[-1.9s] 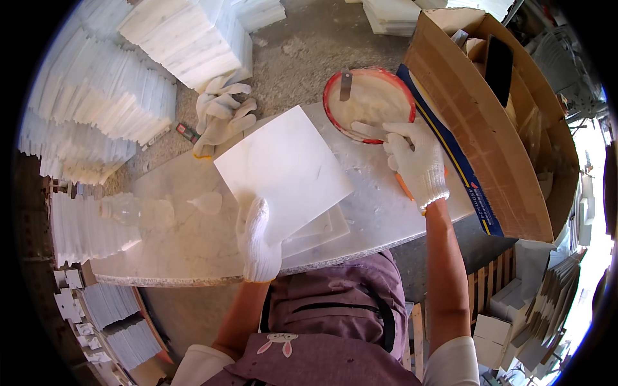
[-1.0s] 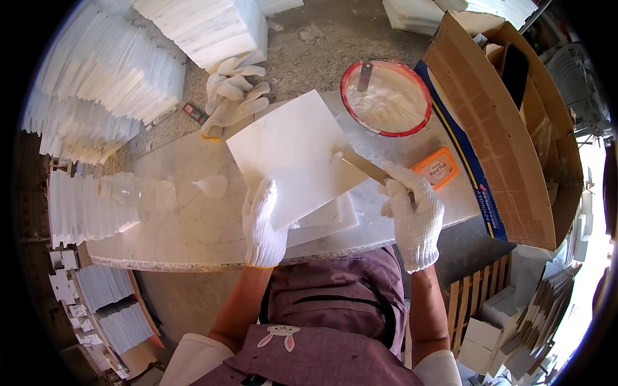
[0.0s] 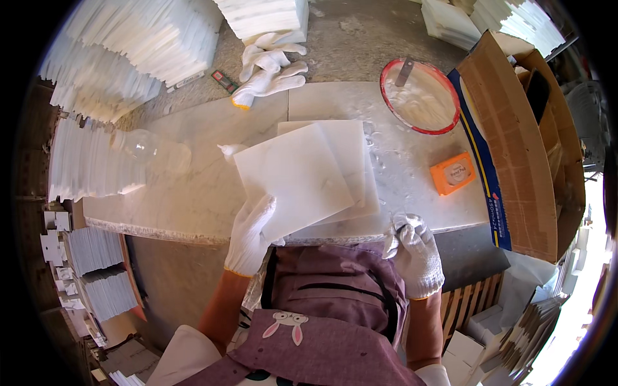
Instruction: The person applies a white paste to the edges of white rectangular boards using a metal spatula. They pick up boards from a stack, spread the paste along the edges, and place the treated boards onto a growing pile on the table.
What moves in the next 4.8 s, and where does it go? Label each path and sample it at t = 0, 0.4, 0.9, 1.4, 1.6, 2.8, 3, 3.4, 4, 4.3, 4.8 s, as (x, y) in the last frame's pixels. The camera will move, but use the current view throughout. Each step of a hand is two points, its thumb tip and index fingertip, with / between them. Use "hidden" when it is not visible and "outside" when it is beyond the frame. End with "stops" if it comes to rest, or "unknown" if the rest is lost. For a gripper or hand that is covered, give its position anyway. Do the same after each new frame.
white square board: (295, 179) (303, 182) (307, 174) (313, 173) stops
flat metal spatula blade: (398, 224) (404, 218) (365, 183) (354, 182) (345, 186) (336, 172) (347, 159) (412, 194) stops
small white squeeze bottle: (232, 152) (232, 152) (232, 152) (232, 152) (232, 152) (224, 163) (227, 172) (279, 183) (314, 179) (317, 177) (323, 177)
left hand: (265, 198)/(277, 195) (277, 195)/(285, 190) (289, 191)/(275, 192) (277, 186)/(257, 199) (239, 185)/(225, 182) (243, 164)/(232, 158) (253, 176)/(244, 164) (291, 193)/(281, 173) (299, 183)/(311, 161) (298, 183)/(314, 161) (303, 181)/(319, 163)
right hand: (408, 229)/(399, 217) (412, 226)/(404, 218) (391, 193)/(389, 186) (381, 185)/(377, 181) (368, 182)/(368, 180) (361, 169)/(364, 167) (374, 163)/(371, 162) (415, 216)/(404, 206) (408, 218)/(396, 210) stops

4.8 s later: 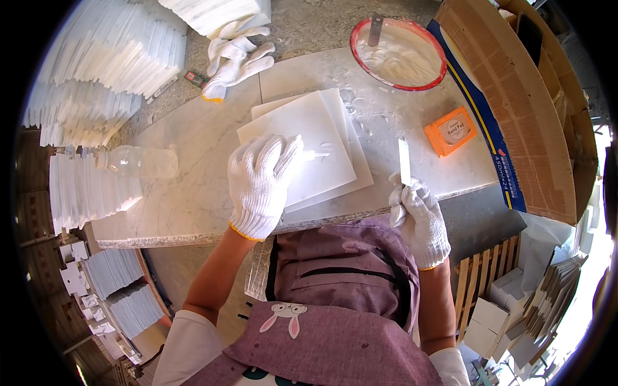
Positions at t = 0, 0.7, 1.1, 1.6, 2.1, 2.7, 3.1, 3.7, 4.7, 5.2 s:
flat metal spatula blade: (405, 163) (404, 163) (403, 163) (406, 166) (393, 165) (384, 162) (365, 196) (337, 206) (388, 184) (388, 144)
small white squeeze bottle: (303, 155) (306, 155) (306, 154) (270, 150) (205, 147) stops
left hand: (286, 162)/(298, 141) (288, 163)/(300, 141) (289, 163)/(300, 140) (266, 156)/(259, 134) (219, 149)/(210, 140) (224, 159)/(206, 147) (248, 203)/(222, 181) (317, 205)/(320, 187) (330, 180)/(339, 151) (326, 188)/(328, 146)
right hand: (408, 187)/(394, 178) (408, 188)/(395, 179) (408, 188)/(394, 179) (408, 190)/(396, 182) (397, 188)/(386, 178) (394, 187)/(384, 185) (388, 202)/(392, 189) (404, 212)/(411, 204) (404, 208)/(400, 188) (408, 172)/(399, 147)

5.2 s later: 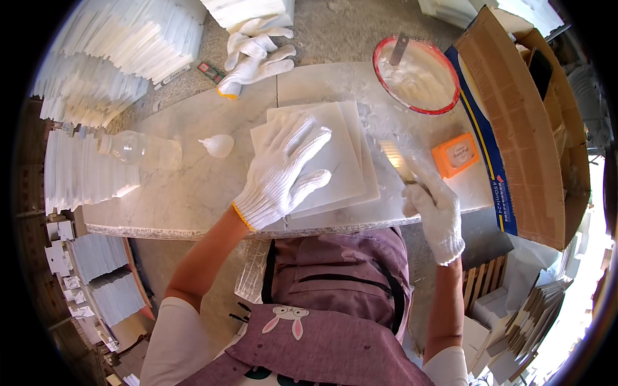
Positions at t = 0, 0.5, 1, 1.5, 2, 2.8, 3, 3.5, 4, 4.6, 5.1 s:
flat metal spatula blade: (397, 161) (338, 150) (331, 150) (328, 176) (328, 157) (327, 152) (327, 165) (331, 149) (336, 176) (357, 164) (351, 193)
flat metal spatula blade: (399, 50) (399, 50) (399, 50) (399, 50) (399, 50) (399, 50) (399, 50) (399, 50) (399, 50) (399, 50) (416, 94)
left hand: (335, 198)/(342, 158) (315, 216)/(321, 199) (319, 210)/(322, 196) (319, 211)/(324, 197) (320, 208)/(325, 196) (320, 210)/(324, 195) (320, 210)/(323, 195) (319, 209)/(323, 195) (320, 206)/(322, 194) (361, 202)/(361, 191) (343, 225)/(347, 217)
right hand: (413, 190)/(407, 165) (367, 166)/(357, 145) (364, 167)/(348, 147) (366, 177)/(344, 161) (363, 160)/(341, 147) (363, 156)/(342, 144) (362, 164)/(342, 151) (367, 159)/(347, 145) (372, 178)/(355, 161) (381, 199)/(379, 166) (400, 56)/(401, 41)

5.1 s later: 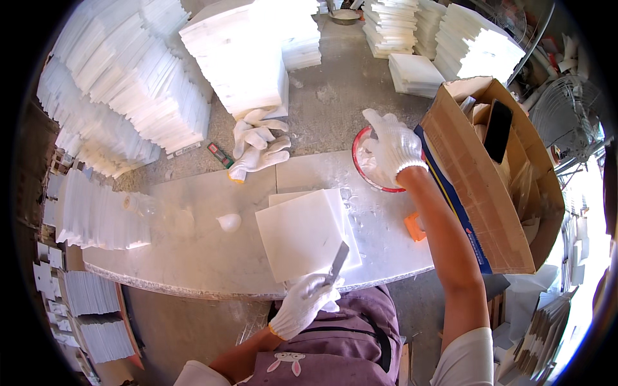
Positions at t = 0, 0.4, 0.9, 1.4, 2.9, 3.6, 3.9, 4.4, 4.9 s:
flat metal spatula blade: (338, 262) (371, 274) (379, 270) (384, 265) stops
flat metal spatula blade: (385, 178) (397, 214) (385, 256) (380, 261) (375, 266) (389, 261) (376, 268) (379, 268) (378, 273)
left hand: (333, 287)/(337, 281) (362, 293)/(366, 294) (374, 283)/(372, 287) (377, 282)/(373, 285) (378, 280)/(373, 286) (376, 282)/(373, 284) (378, 280)/(371, 287) (376, 284)/(374, 284) (356, 277)/(365, 266)
right hand: (374, 143)/(374, 129) (423, 220)/(421, 207) (393, 280)/(393, 261) (395, 279)/(394, 259) (396, 282)/(391, 271) (398, 278)/(398, 259) (392, 283)/(389, 266) (395, 287)/(393, 267) (394, 291)/(393, 272)

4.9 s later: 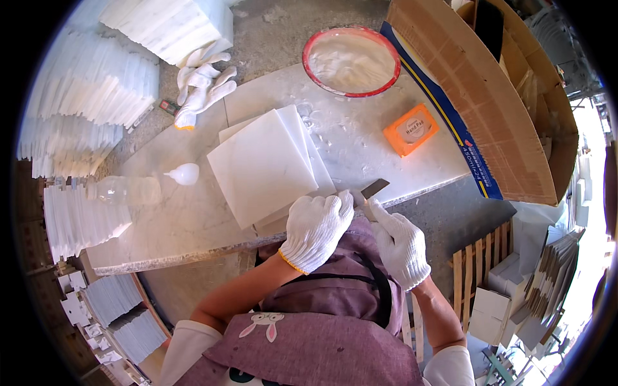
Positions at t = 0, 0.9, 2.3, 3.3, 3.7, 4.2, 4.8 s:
flat metal spatula blade: (372, 190) (393, 204) (306, 79) (315, 71) (315, 71) (315, 71) hidden
flat metal spatula blade: (361, 202) (392, 178) (393, 111) (375, 71) stops
left hand: (336, 210)/(345, 195) (355, 226)/(363, 212) (278, 89)/(271, 88) (321, 279)/(331, 255) (300, 263)/(297, 263) (284, 273)/(270, 250) (245, 267)/(229, 249)
right hand: (383, 222)/(379, 199) (397, 210)/(413, 173) (425, 135)/(419, 113) (292, 196)/(279, 157) (283, 196)/(275, 171) (229, 82)/(219, 72) (205, 57)/(203, 54)

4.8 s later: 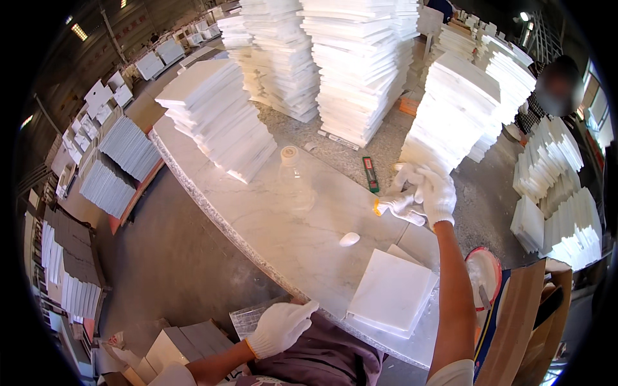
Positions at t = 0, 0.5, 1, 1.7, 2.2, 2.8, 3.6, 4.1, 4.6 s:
clear plastic bottle: (295, 180) (292, 181) (293, 242) (286, 286) (276, 274) (289, 276) (287, 265) (305, 267) (303, 248)
loose white work glove: (413, 180) (446, 219) (362, 313) (326, 321) (311, 311) (318, 308) (312, 308) (320, 304) (355, 314)
left hand: (309, 322)/(314, 303) (307, 198)/(276, 167) (305, 262)/(297, 220) (290, 292)/(301, 259) (287, 281)/(292, 259) (299, 270)/(303, 260) (288, 273)/(299, 246) (309, 259)/(313, 250) (313, 251)/(308, 233)
right hand: (425, 179)/(424, 173) (494, 225)/(486, 216) (390, 299)/(387, 292) (342, 303)/(345, 281) (336, 298)/(337, 281) (349, 293)/(346, 279) (340, 293)/(343, 276) (352, 289)/(346, 281) (392, 302)/(383, 295)

